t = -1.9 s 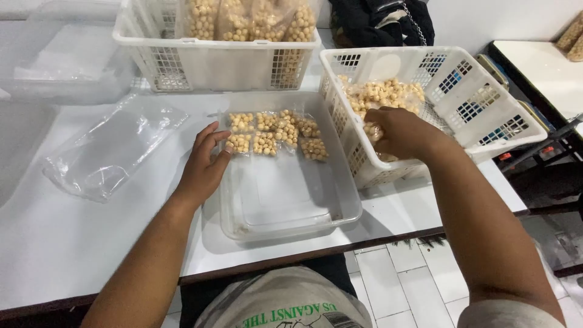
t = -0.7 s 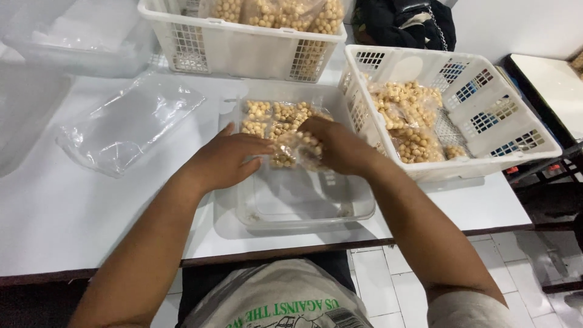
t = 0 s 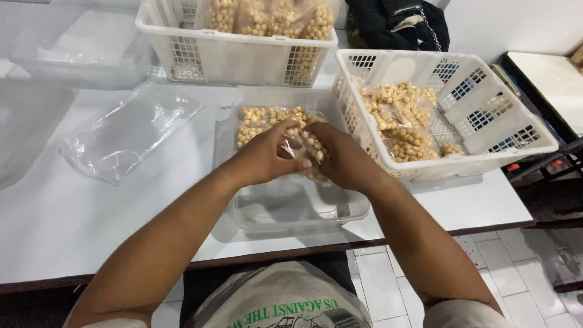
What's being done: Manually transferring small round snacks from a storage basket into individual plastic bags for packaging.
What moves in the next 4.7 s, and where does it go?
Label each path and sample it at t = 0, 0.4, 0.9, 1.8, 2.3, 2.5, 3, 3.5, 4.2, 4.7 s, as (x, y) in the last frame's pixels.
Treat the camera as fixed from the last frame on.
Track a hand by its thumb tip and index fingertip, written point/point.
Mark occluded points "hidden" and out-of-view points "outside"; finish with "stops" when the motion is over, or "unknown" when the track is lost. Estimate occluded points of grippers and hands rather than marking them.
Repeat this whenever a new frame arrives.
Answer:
small packet of round snacks: (304, 150) (254, 160) stops
pair of small snack packets: (304, 149) (294, 153) stops
small packet of round snacks: (315, 159) (310, 150) hidden hidden (334, 166) stops
small packet of round snacks: hidden hidden hidden hidden hidden hidden hidden (412, 100) (259, 183) (265, 189)
small packet of round snacks: hidden hidden hidden hidden hidden hidden hidden (426, 114) (296, 179) (290, 183)
left hand: (308, 168)/(297, 124) (276, 154)/(284, 138) (253, 191)/(255, 190) (255, 178)/(256, 198) (255, 178)/(260, 200) (255, 178)/(261, 198) (254, 178)/(262, 196) (254, 177)/(265, 183) (259, 186)/(257, 173) (266, 186)/(271, 180)
right hand: (311, 160)/(299, 133) (314, 160)/(307, 132) (329, 180)/(323, 173) (317, 186)/(316, 180) (345, 163)/(336, 151) (410, 130)/(412, 97) (396, 141)/(405, 124) (438, 96)/(429, 96) (295, 172)/(296, 142) (310, 186)/(294, 173)

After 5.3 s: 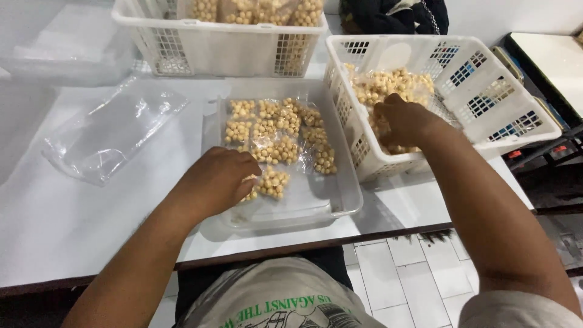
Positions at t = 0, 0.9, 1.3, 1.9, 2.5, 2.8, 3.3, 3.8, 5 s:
small packet of round snacks: hidden (304, 209) (289, 168) (303, 187) (296, 179) (301, 182) stops
small packet of round snacks: hidden (317, 172) (332, 172) hidden hidden hidden (324, 177) stops
left hand: (252, 183)/(255, 181) (311, 227)/(306, 200) (300, 178)/(281, 170) (282, 185)/(286, 184) (258, 202)/(243, 199) (240, 192)/(241, 170) (224, 191)/(226, 160) stops
right hand: (383, 144)/(376, 121) (321, 190)/(328, 178) (332, 182)/(341, 181) (321, 178)/(319, 170) (296, 193)/(303, 193) (310, 186)/(308, 183) (318, 187)/(321, 192) (416, 125)/(421, 77) (338, 99)/(337, 79)

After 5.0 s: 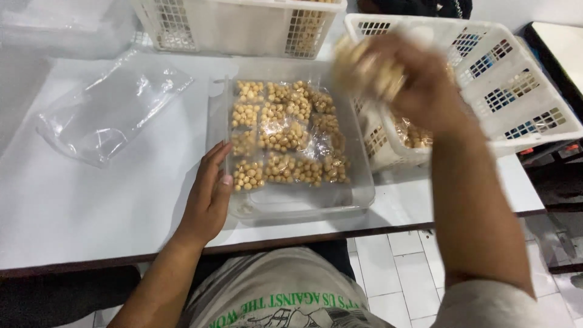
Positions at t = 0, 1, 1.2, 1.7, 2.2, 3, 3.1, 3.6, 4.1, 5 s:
large clear plastic bag: (112, 108) (112, 108) (112, 108) (112, 108) (112, 108) (112, 108) (112, 108) (112, 108) (112, 103) (206, 120)
small packet of round snacks: (357, 66) (253, 198) stops
small packet of round snacks: (378, 77) (288, 198) stops
small packet of round snacks: hidden hidden hidden hidden (398, 30) (326, 193) (327, 192) (321, 195) (314, 197) (314, 197)
small packet of round snacks: hidden hidden hidden hidden (421, 54) (347, 181) (347, 185) hidden hidden (343, 198)
left hand: (227, 176)/(231, 147) (225, 180)/(231, 144) (225, 182)/(230, 146) (224, 184)/(229, 147) (229, 183)/(232, 147) (319, 204)/(326, 182) (312, 197)/(325, 180) (326, 197)/(325, 191) (110, 157)/(85, 132) (75, 143)/(104, 149)
right hand: (357, 85)/(358, 63) (368, 104)/(358, 87) (405, 60)/(411, 42) (384, 93)/(384, 83) (428, 56)/(428, 42) (361, 189)/(341, 175) (359, 187)/(342, 177) (336, 200)/(335, 193) (328, 194)/(329, 194) (314, 126)/(330, 70)

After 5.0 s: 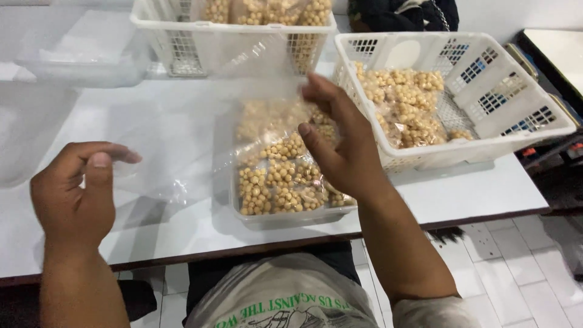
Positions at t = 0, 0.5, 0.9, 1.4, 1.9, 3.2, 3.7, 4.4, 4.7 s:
large clear plastic bag: (210, 128) (272, 201) (290, 260) (315, 286) (319, 276) (280, 227) (177, 119) (226, 81) (233, 86)
small packet of round snacks: (342, 196) (342, 196) (342, 196) (342, 196) (342, 196) (342, 196) (342, 196) (343, 161) (350, 153)
left hand: (101, 150)/(124, 155) (192, 228)/(198, 196) (235, 251)/(247, 231) (251, 273)/(276, 258) (228, 256)/(256, 232) (174, 231)/(193, 214) (99, 172)/(111, 158) (157, 125)/(171, 115) (164, 126)/(179, 116)
right hand: (301, 125)/(311, 76) (356, 201)/(314, 186) (307, 295)/(266, 214) (282, 299)/(254, 259) (277, 309)/(236, 274) (291, 253)/(259, 244) (337, 173)/(335, 173) (354, 156)/(347, 152) (377, 142)/(353, 140)

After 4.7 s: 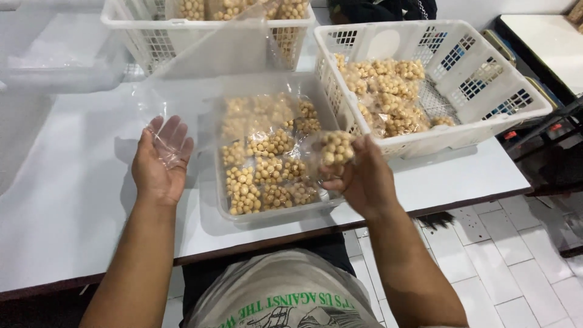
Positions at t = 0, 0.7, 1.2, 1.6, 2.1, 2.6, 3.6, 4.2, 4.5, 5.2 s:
large clear plastic bag: (214, 87) (247, 124) (275, 142) (269, 141) (261, 139) (246, 130) (196, 84) (242, 120) (253, 131) (210, 103)
small packet of round snacks: (303, 192) (303, 192) (303, 192) (303, 192) (303, 192) (303, 192) (304, 176) (258, 133) (184, 131) (167, 129)
small packet of round snacks: (335, 149) (329, 129) (199, 145) (194, 159) (174, 156) (183, 160) (158, 142) (189, 153) (198, 158) (166, 152)
left hand: (144, 132)/(160, 121) (162, 130)/(179, 120) (175, 139)/(202, 121) (177, 134)/(199, 121) (195, 160)/(196, 120) (175, 149)/(190, 118) (132, 133)/(151, 109) (172, 143)/(190, 119) (186, 146)/(199, 133) (145, 139)/(169, 116)
right hand: (362, 136)/(338, 135) (340, 138)/(349, 118) (232, 156)/(206, 142) (216, 170)/(200, 162) (196, 163)/(179, 150) (222, 165)/(167, 151) (312, 175)/(304, 169) (281, 136)/(276, 123) (213, 145)/(197, 131) (288, 122)/(256, 116)

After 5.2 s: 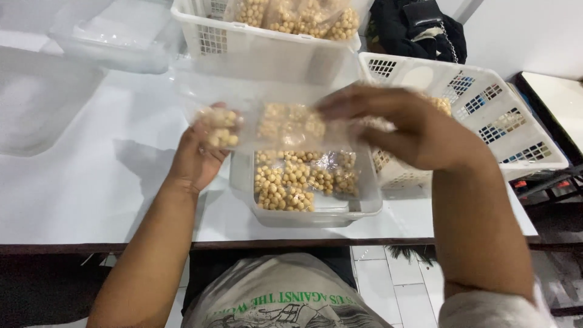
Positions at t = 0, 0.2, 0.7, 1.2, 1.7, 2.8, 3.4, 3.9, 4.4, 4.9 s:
large clear plastic bag: (264, 102) (252, 81) (266, 93) (292, 119) (309, 142) (301, 150) (267, 122) (213, 80) (231, 81) (277, 136)
small packet of round snacks: (271, 198) (271, 198) (271, 198) (271, 198) (271, 198) (271, 198) (271, 198) (272, 196) (342, 134) (292, 123)
small packet of round snacks: (300, 200) (300, 200) (309, 196) (360, 139) (249, 139) (230, 139) (220, 139) (192, 126) (198, 126) (231, 144)
small packet of round snacks: (221, 118) (206, 111) (217, 116) (237, 127) hidden hidden (208, 119) (174, 101) (184, 101) (226, 124)
small packet of round snacks: (220, 138) (212, 132) (223, 136) (240, 147) (243, 160) (230, 157) (222, 148) (194, 132) (202, 133) (232, 154)
left hand: (204, 124)/(223, 107) (184, 113)/(210, 99) (201, 120)/(223, 104) (224, 133)/(241, 114) (253, 153)/(257, 125) (235, 159)/(250, 112) (203, 136)/(217, 100) (160, 112)/(177, 93) (177, 113)/(189, 93) (228, 146)/(228, 106)
right hand: (355, 129)/(327, 119) (361, 143)/(356, 141) (313, 201)/(298, 186) (383, 149)/(382, 134) (278, 158)/(241, 139) (258, 160)/(223, 136) (301, 153)/(260, 140) (284, 196)/(274, 181) (354, 141)/(361, 122) (339, 130)/(322, 109)

